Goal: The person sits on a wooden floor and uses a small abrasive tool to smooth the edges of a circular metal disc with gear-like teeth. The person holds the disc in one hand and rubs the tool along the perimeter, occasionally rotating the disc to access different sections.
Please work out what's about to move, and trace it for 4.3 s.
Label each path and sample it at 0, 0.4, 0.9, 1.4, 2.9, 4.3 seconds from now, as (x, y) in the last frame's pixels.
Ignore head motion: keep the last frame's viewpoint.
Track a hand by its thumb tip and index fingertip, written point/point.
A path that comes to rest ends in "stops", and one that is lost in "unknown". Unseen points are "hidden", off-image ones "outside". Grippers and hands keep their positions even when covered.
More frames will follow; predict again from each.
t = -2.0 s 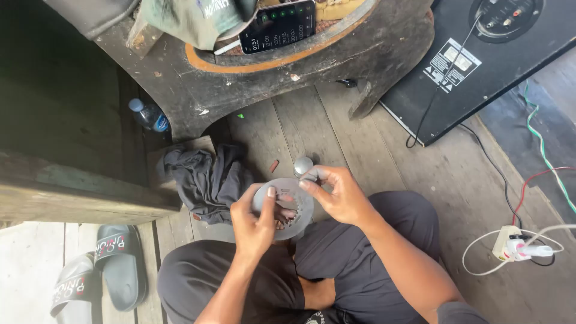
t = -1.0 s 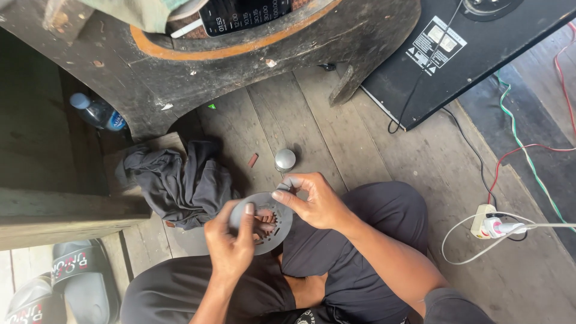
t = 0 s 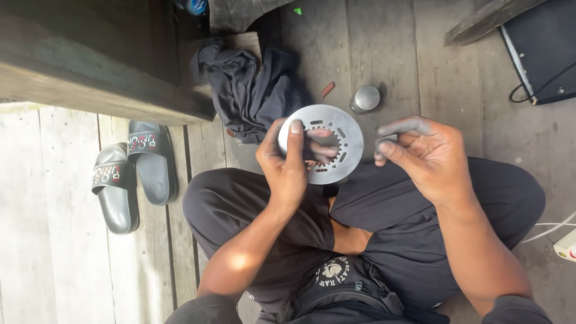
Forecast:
toothed metal ring disc: (320, 144) (338, 153) (325, 146) (320, 144) (348, 112) (369, 134)
small gray sandpaper piece: (385, 140) (378, 131) (372, 140) (364, 143) (388, 118) (377, 126)
left hand: (309, 117)/(325, 127) (317, 138)/(330, 140) (304, 127)/(318, 130) (302, 125)/(312, 126) (333, 125)/(335, 118) (357, 151)/(352, 159)
right hand: (380, 148)/(382, 133) (369, 134)/(370, 128) (362, 149)/(364, 145) (349, 146)/(356, 141) (383, 118)/(383, 120) (371, 124)/(379, 125)

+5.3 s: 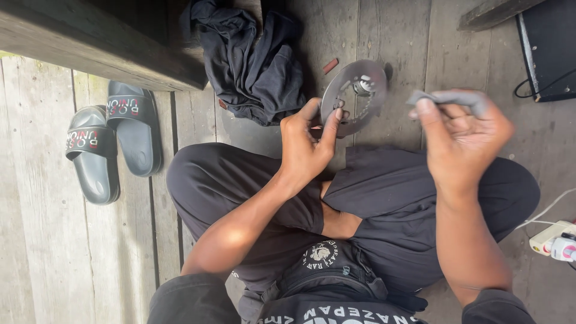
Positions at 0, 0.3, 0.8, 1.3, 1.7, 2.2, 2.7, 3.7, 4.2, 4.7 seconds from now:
toothed metal ring disc: (355, 98) (350, 108) (342, 118) (361, 124) (321, 99) (332, 108) (341, 110) (328, 112) (331, 114) (336, 119)
small gray sandpaper piece: (419, 97) (417, 97) (366, 125) (368, 119) (471, 85) (373, 123) (386, 111) (379, 113) (373, 124) (369, 119)
left hand: (338, 111)/(336, 119) (326, 99)/(339, 111) (324, 117)/(329, 124) (351, 138)/(355, 136) (295, 89)/(310, 96) (303, 91)/(319, 100) (318, 85)/(335, 113) (307, 85)/(322, 98) (311, 89)/(324, 102) (320, 98)/(330, 112)
right hand: (420, 99)/(432, 98) (421, 97)/(428, 88) (366, 127)/(376, 123) (368, 121)/(377, 121) (478, 86)/(490, 86) (378, 114)/(381, 114) (387, 108)/(389, 107) (383, 116)/(385, 106) (375, 120)/(376, 116) (367, 118)/(366, 121)

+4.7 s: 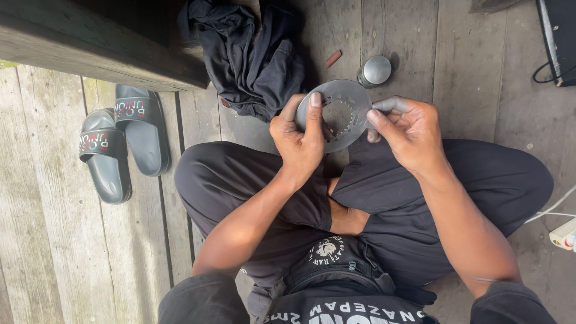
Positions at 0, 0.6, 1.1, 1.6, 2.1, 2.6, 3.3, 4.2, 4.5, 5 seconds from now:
toothed metal ring disc: (334, 116) (343, 119) (328, 114) (337, 117) (323, 113) (321, 111) (323, 114) (329, 111) (333, 116) (343, 120)
small gray sandpaper piece: (371, 114) (378, 103) (365, 113) (370, 107) (363, 108) (362, 110) (353, 108) (361, 111) (367, 114) (374, 105)
left hand: (317, 96)/(328, 110) (325, 104)/(336, 118) (302, 95)/(316, 107) (316, 100)/(329, 117) (296, 91)/(310, 106) (297, 89)/(311, 103) (300, 90)/(313, 110) (312, 87)/(323, 102) (320, 92)/(330, 108) (324, 101)/(332, 118)
right hand: (369, 113)/(368, 116) (375, 102)/(373, 122) (362, 114)/(358, 112) (365, 106)/(364, 113) (354, 110)/(352, 112) (350, 112)/(349, 111) (345, 109)/(342, 105) (350, 111)/(351, 115) (361, 114)/(358, 124) (367, 106)/(365, 129)

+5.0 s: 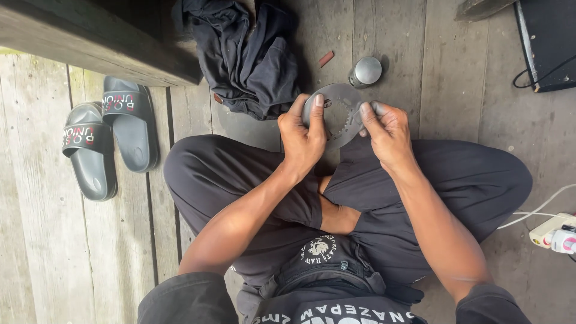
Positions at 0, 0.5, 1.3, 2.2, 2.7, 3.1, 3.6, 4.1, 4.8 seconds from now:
toothed metal ring disc: (337, 116) (327, 112) (318, 107) (312, 107) (337, 121) (331, 119) (330, 121) (333, 124) (334, 132)
small gray sandpaper piece: (366, 104) (357, 114) (339, 124) (335, 124) (363, 108) (360, 100) (356, 99) (362, 102) (354, 104)
left hand: (318, 98)/(325, 114) (307, 91)/(320, 104) (292, 87)/(309, 99) (282, 92)/(298, 101) (343, 97)/(340, 109) (322, 91)/(325, 112) (323, 91)/(330, 111) (329, 95)/(336, 114) (337, 106)/(338, 126)
right hand: (360, 105)/(357, 128) (351, 113)/(352, 130) (335, 124)/(341, 123) (333, 123)/(336, 127) (359, 101)/(362, 121) (360, 103)/(363, 116) (355, 100)/(356, 121) (357, 103)/(357, 125) (351, 103)/(354, 126)

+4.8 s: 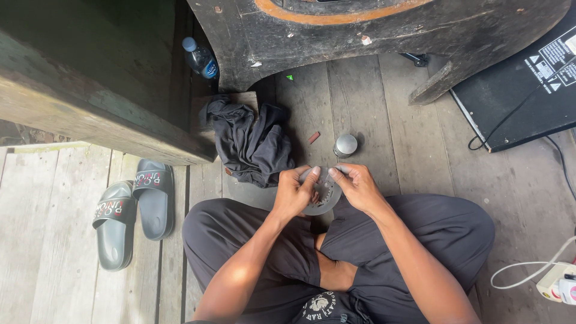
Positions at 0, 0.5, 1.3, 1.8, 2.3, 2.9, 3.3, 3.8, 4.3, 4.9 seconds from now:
small gray sandpaper piece: (333, 169) (337, 171) (340, 170) (341, 170) (341, 170) (340, 168) (343, 173) (340, 174) (337, 170) (346, 175)
left hand: (319, 171)/(322, 186) (329, 177)/(330, 194) (320, 167)/(323, 187) (319, 168)/(324, 184) (313, 167)/(321, 182) (315, 167)/(324, 183) (317, 168)/(322, 184) (323, 177)/(327, 191) (319, 172)/(323, 191) (310, 163)/(311, 188)

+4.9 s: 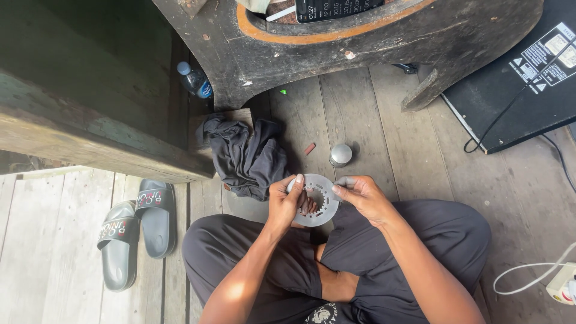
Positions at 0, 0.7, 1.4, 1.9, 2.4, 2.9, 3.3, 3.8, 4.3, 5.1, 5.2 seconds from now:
toothed metal ring disc: (312, 200) (321, 206) (324, 207) (312, 201) (319, 206) (321, 208) (305, 198) (301, 190) (300, 186) (295, 187) (295, 187)
small gray sandpaper piece: (338, 184) (332, 182) (337, 181) (337, 183) (332, 182) (333, 181) (337, 177) (339, 173) (330, 181) (322, 187) (321, 186)
left hand: (303, 175)/(304, 200) (315, 185)/(321, 202) (320, 190)/(326, 204) (304, 176)/(309, 197) (314, 183)/(321, 201) (318, 185)/(323, 203) (296, 174)/(305, 192) (288, 169)/(298, 184) (284, 166)/(297, 177) (279, 167)/(294, 178) (279, 167)/(294, 177)
right hand: (329, 187)/(329, 194) (325, 182)/(338, 199) (327, 182)/(337, 198) (325, 184)/(328, 199) (327, 183)/(341, 201) (329, 182)/(347, 203) (331, 177)/(336, 195) (337, 176)/(336, 173) (330, 186)/(330, 178) (317, 192)/(319, 183) (318, 192)/(319, 183)

